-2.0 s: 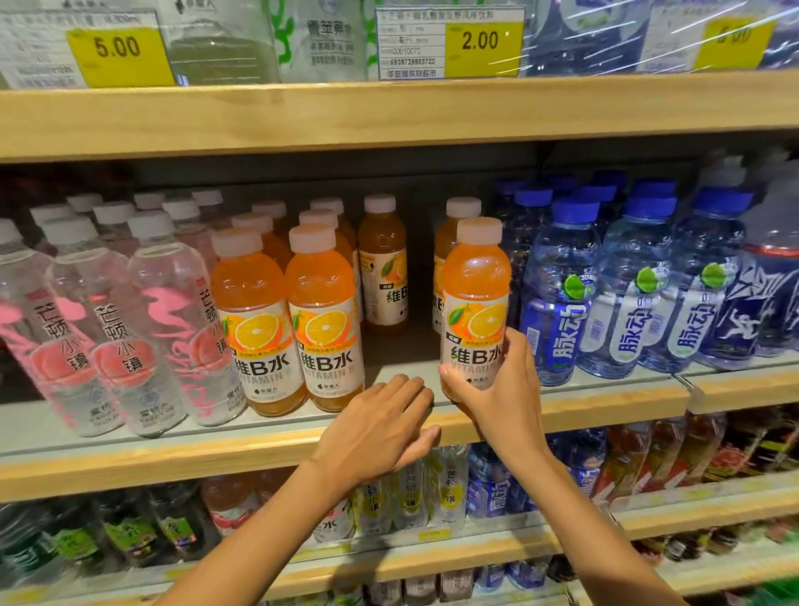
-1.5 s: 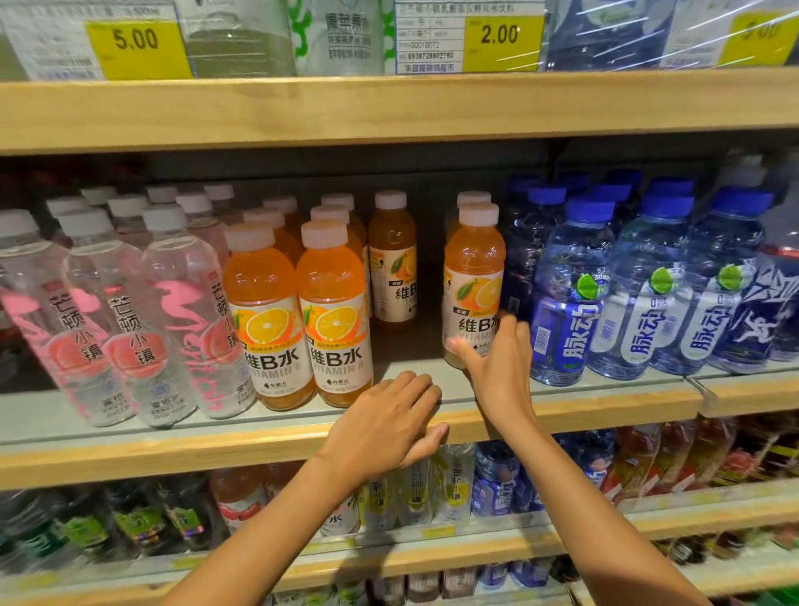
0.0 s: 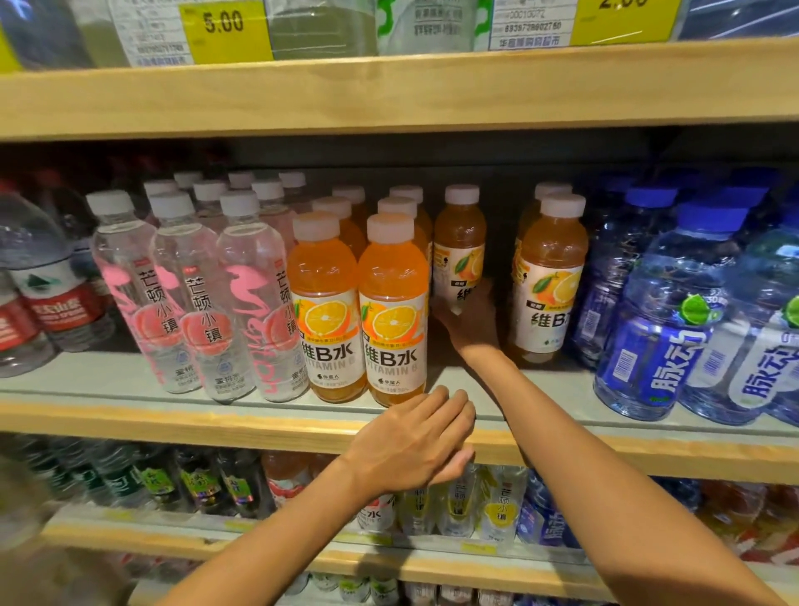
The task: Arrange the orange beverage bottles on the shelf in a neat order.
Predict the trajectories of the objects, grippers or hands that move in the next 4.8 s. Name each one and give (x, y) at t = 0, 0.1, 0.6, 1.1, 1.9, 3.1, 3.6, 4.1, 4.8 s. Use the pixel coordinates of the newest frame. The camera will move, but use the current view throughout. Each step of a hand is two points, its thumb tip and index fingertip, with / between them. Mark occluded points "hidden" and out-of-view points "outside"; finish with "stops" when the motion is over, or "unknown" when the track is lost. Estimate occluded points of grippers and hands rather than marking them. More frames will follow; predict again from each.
orange vitamin B drink bottle: (458, 252) (459, 253) (485, 278) (523, 387) (486, 426) (490, 421) (493, 407) (502, 402) (538, 404)
left hand: (473, 439)/(465, 404) (473, 441)/(465, 403) (476, 441)/(462, 412) (494, 279)/(516, 289) (483, 305)/(539, 286) (490, 293)/(536, 281) (511, 300)/(490, 305) (519, 303)/(502, 298) (527, 310)/(545, 317)
right hand: (431, 299)/(469, 278) (433, 299)/(473, 278) (451, 322)/(465, 326) (470, 436)/(505, 358) (479, 494)/(416, 447) (506, 486)/(420, 431) (441, 479)/(474, 419) (465, 476)/(503, 408) (478, 458)/(515, 397)

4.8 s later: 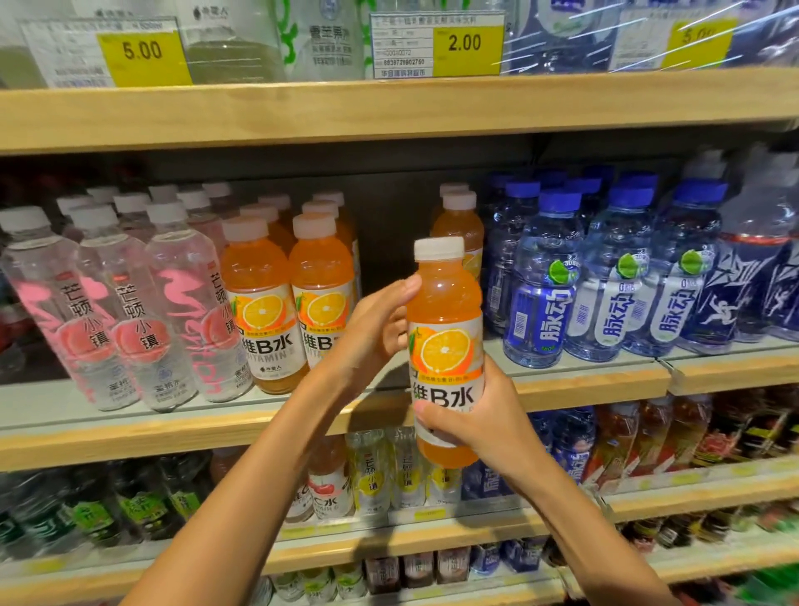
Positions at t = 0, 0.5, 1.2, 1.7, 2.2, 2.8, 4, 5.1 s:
orange vitamin B drink bottle: (446, 352) (480, 304) (476, 290) stops
orange vitamin B drink bottle: (322, 294) (322, 294) (322, 294) (322, 294) (295, 306) (327, 335) (327, 380) (308, 380)
left hand: (431, 281)/(447, 286) (435, 398)/(422, 383) (436, 399)/(424, 382) (348, 413)/(353, 397) (320, 418)/(323, 389) (310, 355)/(318, 355) (364, 266)/(394, 276) (355, 284)/(396, 269)
right hand: (408, 410)/(435, 359) (441, 344)/(483, 300) (455, 347)/(495, 326) (427, 351)/(435, 343) (299, 338)/(345, 315) (336, 362)/(373, 321) (359, 421)/(328, 384) (343, 425)/(335, 388)

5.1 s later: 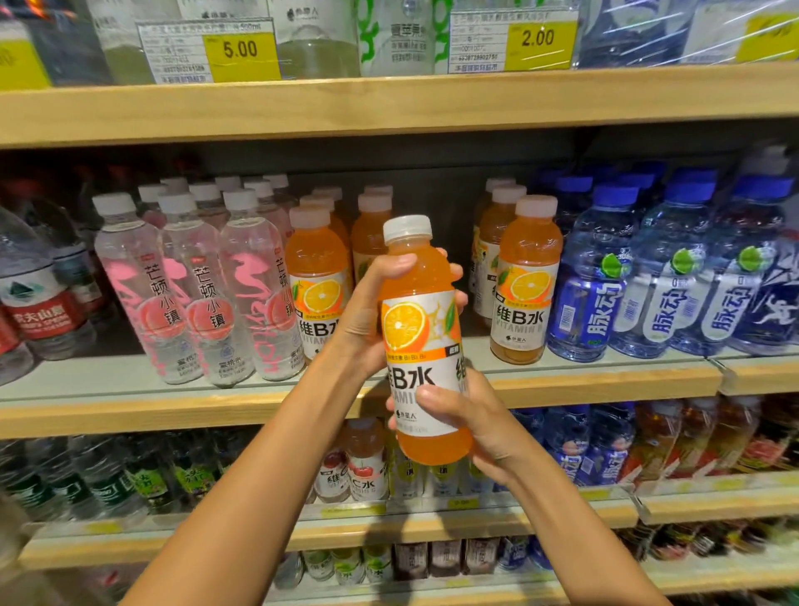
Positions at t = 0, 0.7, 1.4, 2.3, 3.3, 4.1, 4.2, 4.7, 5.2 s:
orange vitamin B drink bottle: (422, 341) (438, 327) (413, 340) (445, 274) (431, 250) (442, 235) stops
orange vitamin B drink bottle: (372, 240) (372, 240) (372, 240) (372, 240) (372, 240) (368, 257) (368, 260) (415, 293) (435, 330)
left hand: (431, 266)/(459, 256) (459, 256)/(436, 257) (408, 271)/(459, 267) (416, 380)/(405, 371) (414, 392)/(402, 374) (390, 400)/(388, 370) (389, 399)/(387, 369) (384, 320)/(394, 324) (459, 275)/(435, 264)
right hand: (408, 400)/(392, 369) (400, 394)/(449, 340) (394, 408)/(385, 364) (420, 315)/(469, 295) (432, 306)/(459, 296) (357, 317)/(392, 289) (359, 316)/(391, 290) (400, 346)/(421, 308) (396, 389)/(426, 348)

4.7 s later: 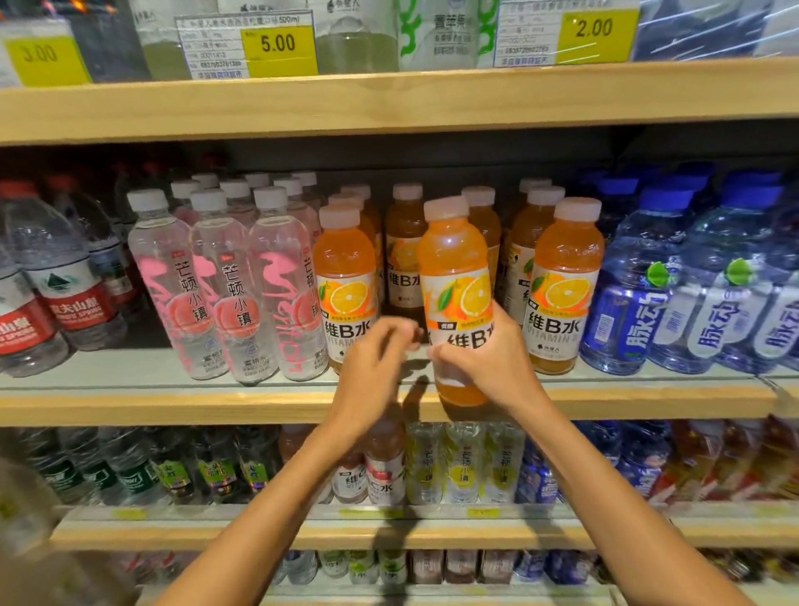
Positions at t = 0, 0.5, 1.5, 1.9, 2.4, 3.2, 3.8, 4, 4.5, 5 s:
orange vitamin B drink bottle: (457, 304) (477, 346) (483, 333) (475, 332) (467, 344) (466, 345) (457, 365) (452, 382) (482, 324) (479, 296)
left hand: (411, 324)/(421, 328) (493, 280)/(468, 269) (457, 262)/(465, 274) (495, 252)/(463, 258) (467, 252)/(497, 265) (475, 265)/(462, 269) (451, 267)/(489, 279) (451, 280)/(508, 315) (433, 295)/(451, 312) (431, 397)/(420, 377)
right hand: (426, 351)/(450, 313) (424, 397)/(454, 355) (462, 370)/(452, 342) (466, 377)/(470, 363) (495, 347)/(413, 380) (447, 397)/(484, 362) (478, 380)/(412, 392) (460, 393)/(396, 399) (445, 366)/(470, 331) (443, 328)/(486, 308)

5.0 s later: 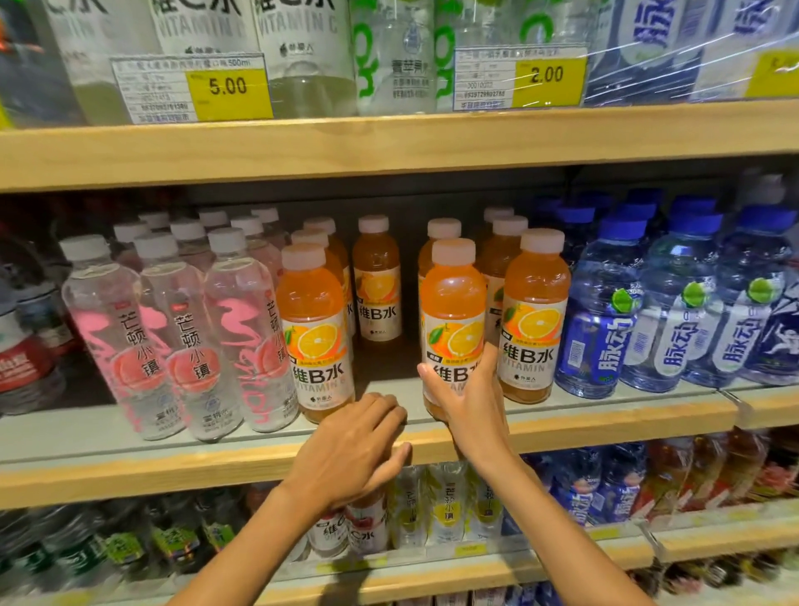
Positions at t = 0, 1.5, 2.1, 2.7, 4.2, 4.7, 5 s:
orange vitamin B drink bottle: (453, 330) (453, 294) (458, 287) stops
orange vitamin B drink bottle: (377, 281) (377, 281) (374, 279) (377, 292) (469, 489) (473, 437) (467, 441)
left hand: (410, 439)/(398, 417) (408, 439)/(395, 423) (403, 438)/(390, 411) (402, 440)/(386, 419) (422, 329)/(469, 339) (459, 325)/(432, 328) (464, 336)/(445, 334)
right hand: (419, 365)/(461, 340) (454, 345)/(469, 337) (361, 327)/(402, 300) (356, 330)/(390, 311) (454, 490)/(383, 473) (416, 472)/(459, 419) (414, 481)/(443, 418)

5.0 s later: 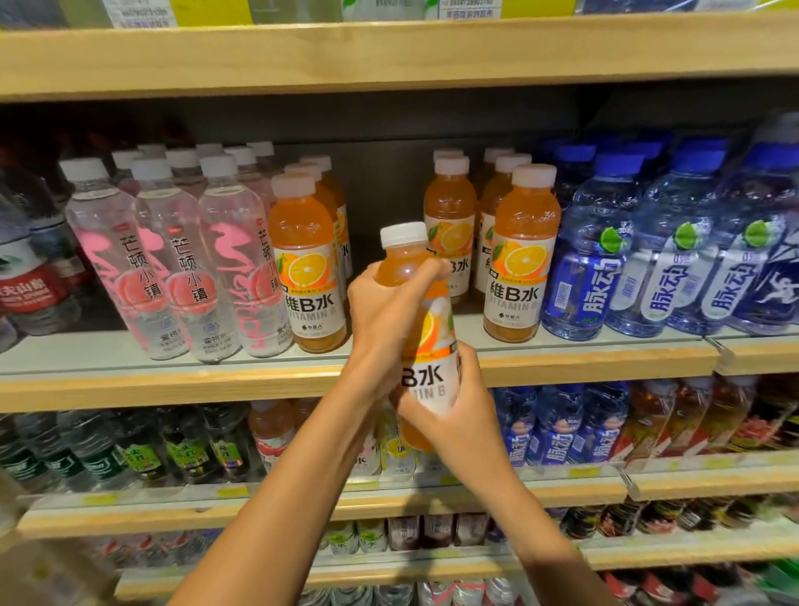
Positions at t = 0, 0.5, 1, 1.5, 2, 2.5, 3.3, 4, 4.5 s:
orange vitamin B drink bottle: (421, 335) (416, 359) (431, 334) (416, 338) (417, 350) (465, 275) (461, 259) stops
left hand: (446, 266)/(430, 266) (422, 268)/(455, 281) (394, 260)/(418, 281) (439, 266)/(429, 269) (412, 259)/(469, 269) (417, 357)/(410, 343) (420, 366)/(411, 347) (379, 376)/(376, 362) (295, 383)/(306, 355)
right hand: (391, 397)/(424, 346) (409, 405)/(367, 387) (392, 386)/(429, 349) (387, 391)/(419, 347) (395, 407)/(384, 370) (424, 316)/(460, 279) (438, 326)/(486, 299) (425, 339)/(428, 323) (286, 308)/(331, 287)

